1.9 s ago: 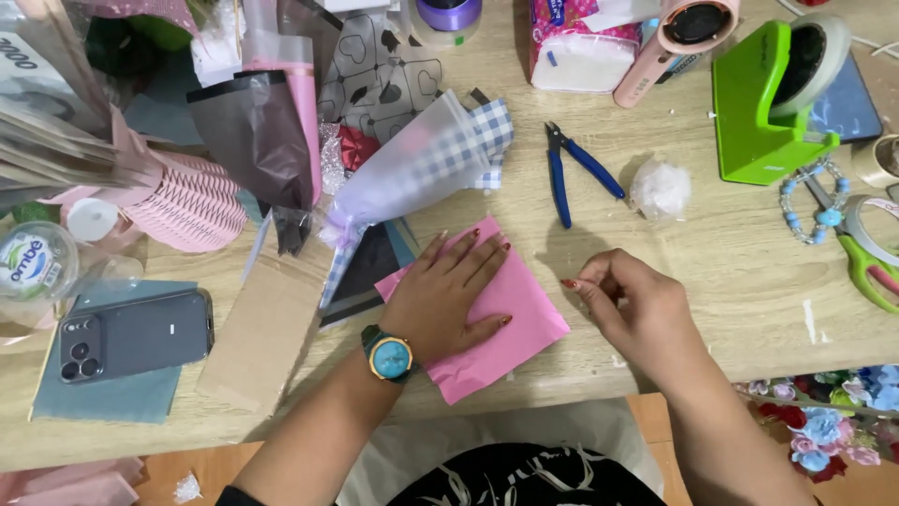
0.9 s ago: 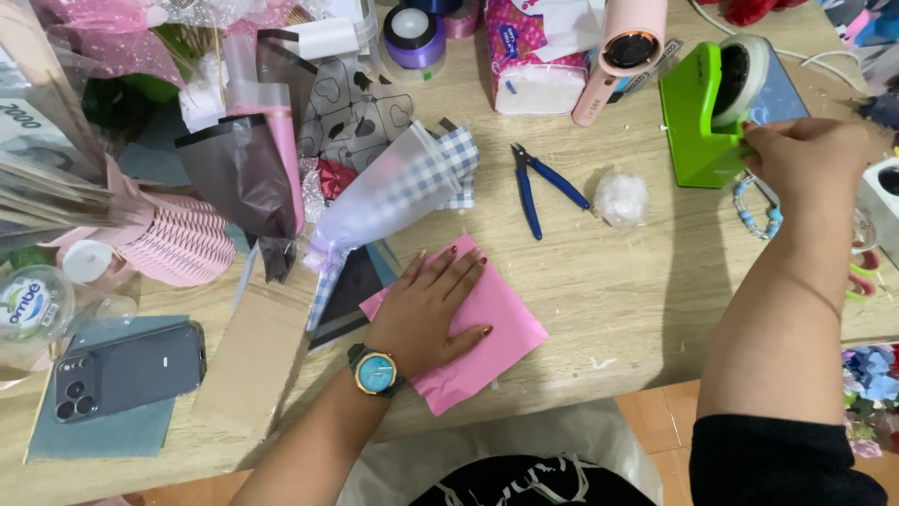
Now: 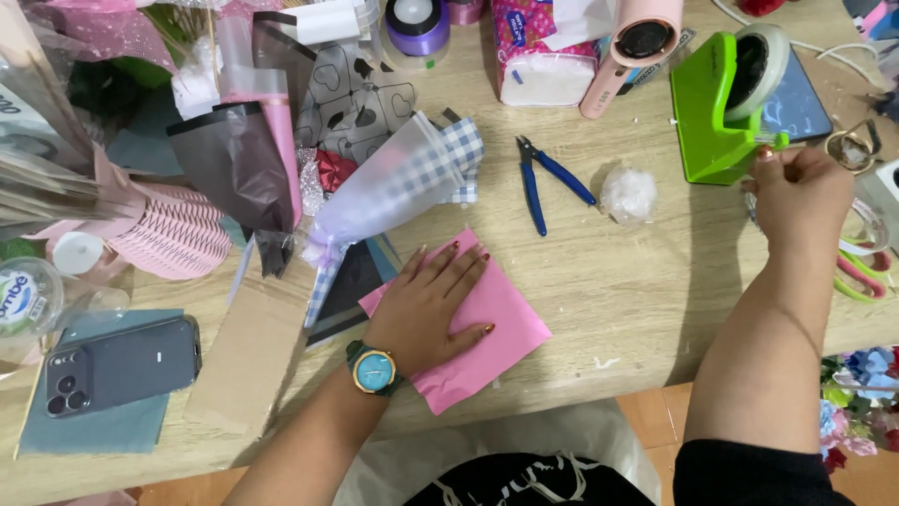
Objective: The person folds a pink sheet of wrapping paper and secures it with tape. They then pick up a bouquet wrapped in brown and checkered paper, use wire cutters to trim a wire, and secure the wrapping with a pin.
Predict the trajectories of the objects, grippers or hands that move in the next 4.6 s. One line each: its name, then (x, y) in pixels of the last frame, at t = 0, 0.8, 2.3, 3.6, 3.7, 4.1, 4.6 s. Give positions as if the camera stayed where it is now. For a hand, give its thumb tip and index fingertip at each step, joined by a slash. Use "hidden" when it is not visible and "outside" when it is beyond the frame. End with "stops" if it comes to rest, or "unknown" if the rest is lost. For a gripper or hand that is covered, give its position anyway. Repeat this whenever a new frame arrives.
piece of clear tape: (763, 143) (736, 175) (501, 261) (491, 261) stops
right hand: (767, 153)/(759, 170) (745, 188)/(740, 190) (510, 269)/(508, 265) (494, 272)/(490, 272) stops

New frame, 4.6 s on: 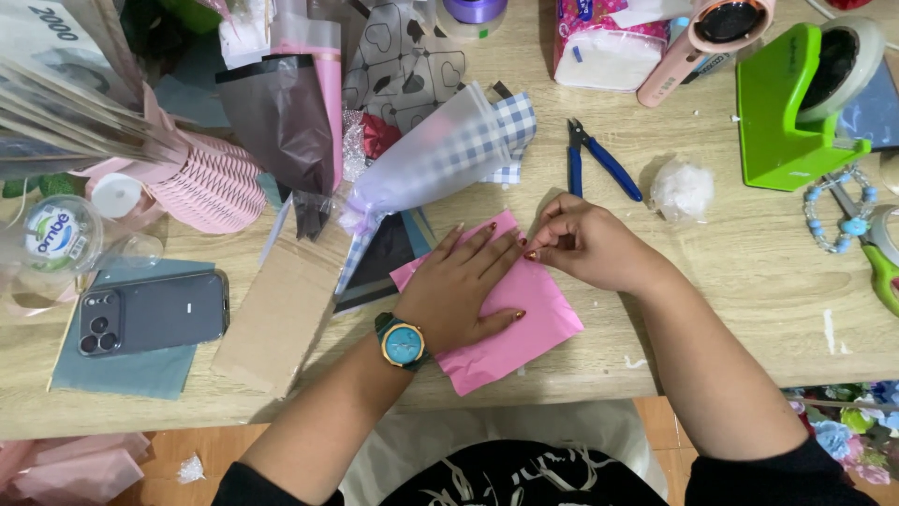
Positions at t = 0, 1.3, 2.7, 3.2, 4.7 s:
right hand: (533, 256)/(528, 252) (537, 263)/(530, 230) (550, 290)/(528, 269) (545, 270)/(542, 269) (586, 284)/(552, 265)

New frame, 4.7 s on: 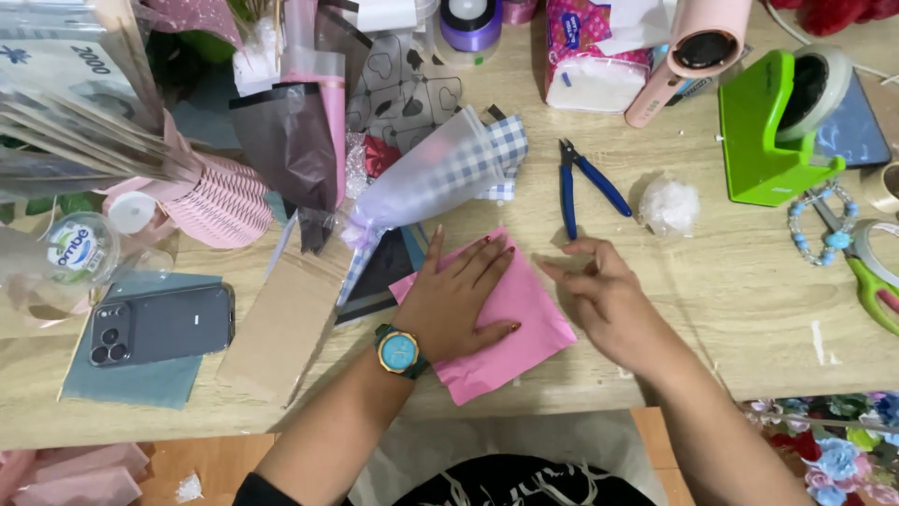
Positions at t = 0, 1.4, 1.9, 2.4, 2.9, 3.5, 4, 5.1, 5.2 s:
pink wrapping paper sheet: (497, 315) (496, 314) (498, 314) (495, 309) (483, 327) (571, 338) (587, 335) (573, 337) (570, 336)
left hand: (514, 327)/(510, 254) (514, 327)/(510, 250) (518, 326)/(514, 251) (519, 325)/(502, 249) (504, 306)/(486, 241) (524, 289)/(534, 269) (533, 282)/(544, 269) (530, 273)/(515, 242) (533, 274)/(513, 239)
right hand: (577, 296)/(544, 278) (569, 270)/(542, 265) (574, 257)/(552, 232) (580, 277)/(563, 250) (519, 323)/(536, 273) (573, 275)/(554, 258) (567, 271)/(553, 259) (559, 275)/(548, 239) (562, 272)/(551, 239)

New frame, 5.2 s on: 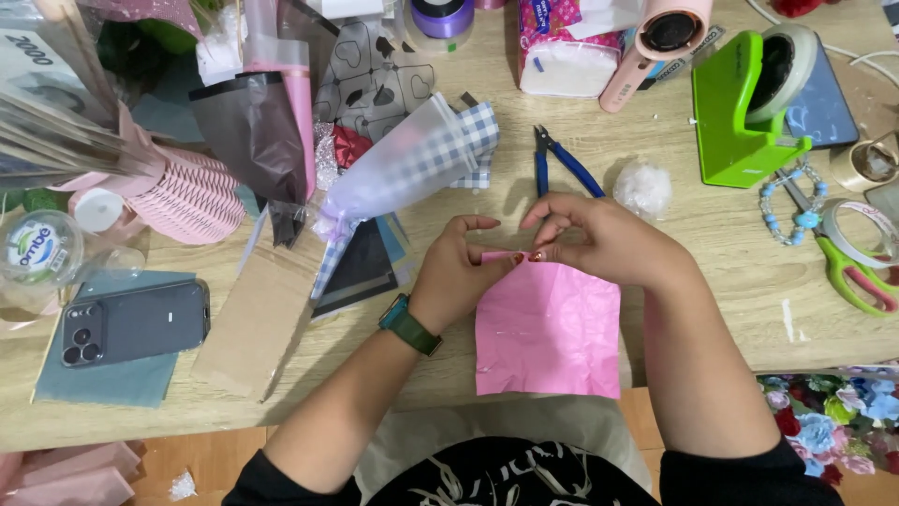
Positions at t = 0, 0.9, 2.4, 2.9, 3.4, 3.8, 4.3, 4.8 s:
pink wrapping paper sheet: (548, 323) (544, 321) (533, 334) (534, 334) (535, 335) (528, 330) stops
right hand: (538, 260)/(527, 227) (528, 262)/(521, 252) (532, 272)/(518, 244) (534, 272)/(518, 243) (526, 278)/(508, 242) (531, 273)/(517, 252) (522, 273)/(511, 267) (531, 264)/(516, 232)

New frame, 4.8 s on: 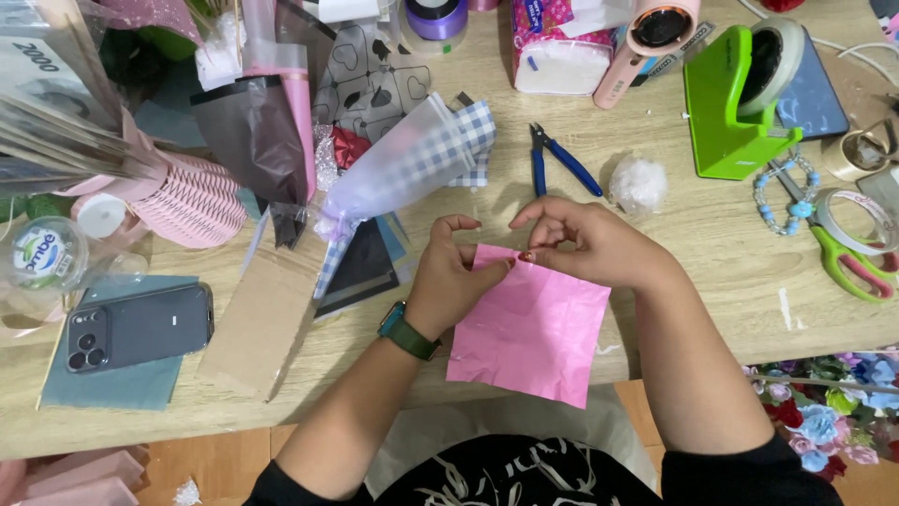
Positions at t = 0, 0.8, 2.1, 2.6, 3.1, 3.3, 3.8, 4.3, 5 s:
pink wrapping paper sheet: (530, 326) (525, 325) (538, 319) (551, 294) (555, 301) stops
piece of clear tape: hidden hidden hidden hidden hidden hidden (778, 114) (775, 137) (740, 172)
left hand: (504, 267)/(477, 228) (503, 260)/(462, 219) (511, 254)/(469, 207) (529, 227)/(534, 206) (747, 160)/(766, 112) (740, 151)/(768, 102) (737, 145)/(768, 107) (746, 143)/(762, 127) (747, 134)/(759, 133)
right hand: (531, 257)/(515, 225) (537, 259)/(520, 221) (538, 258)/(522, 216) (651, 175)/(633, 154) (790, 130)/(788, 125) (786, 137)/(783, 134) (791, 122)/(779, 135) (777, 141)/(765, 158) (745, 176)/(739, 177)

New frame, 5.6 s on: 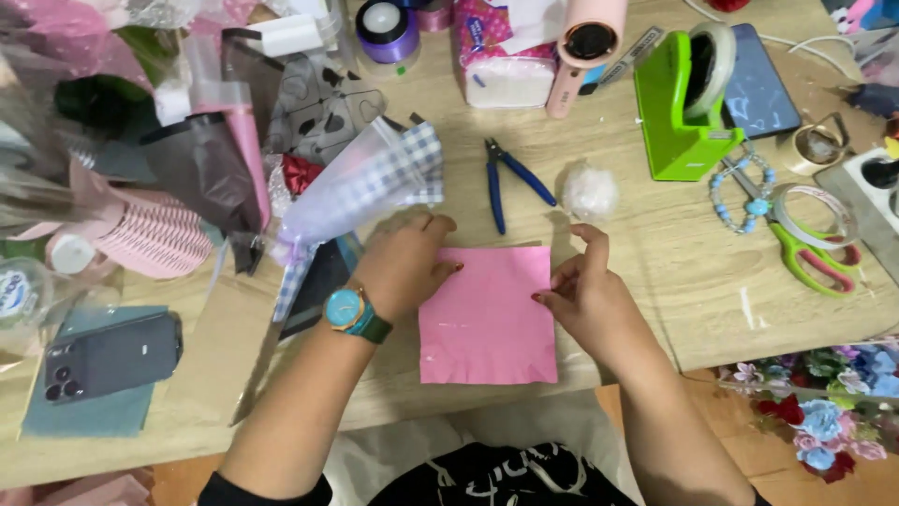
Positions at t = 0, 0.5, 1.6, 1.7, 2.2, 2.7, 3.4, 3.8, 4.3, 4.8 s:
pink wrapping paper sheet: (487, 315) (472, 277) (495, 282) stops
piece of clear tape: (541, 295) (446, 239) (433, 315) stops
left hand: (451, 264)/(451, 225) (458, 320)/(407, 264) (441, 341)/(433, 319) (441, 339)/(435, 322) (453, 362)/(439, 328) (445, 397)/(435, 333) (440, 388)/(433, 335) (435, 378)/(427, 333) (430, 343)/(425, 335) (431, 338)/(427, 327)
right hand: (543, 302)/(573, 235) (448, 242)/(435, 183) (454, 334)/(429, 281) stops

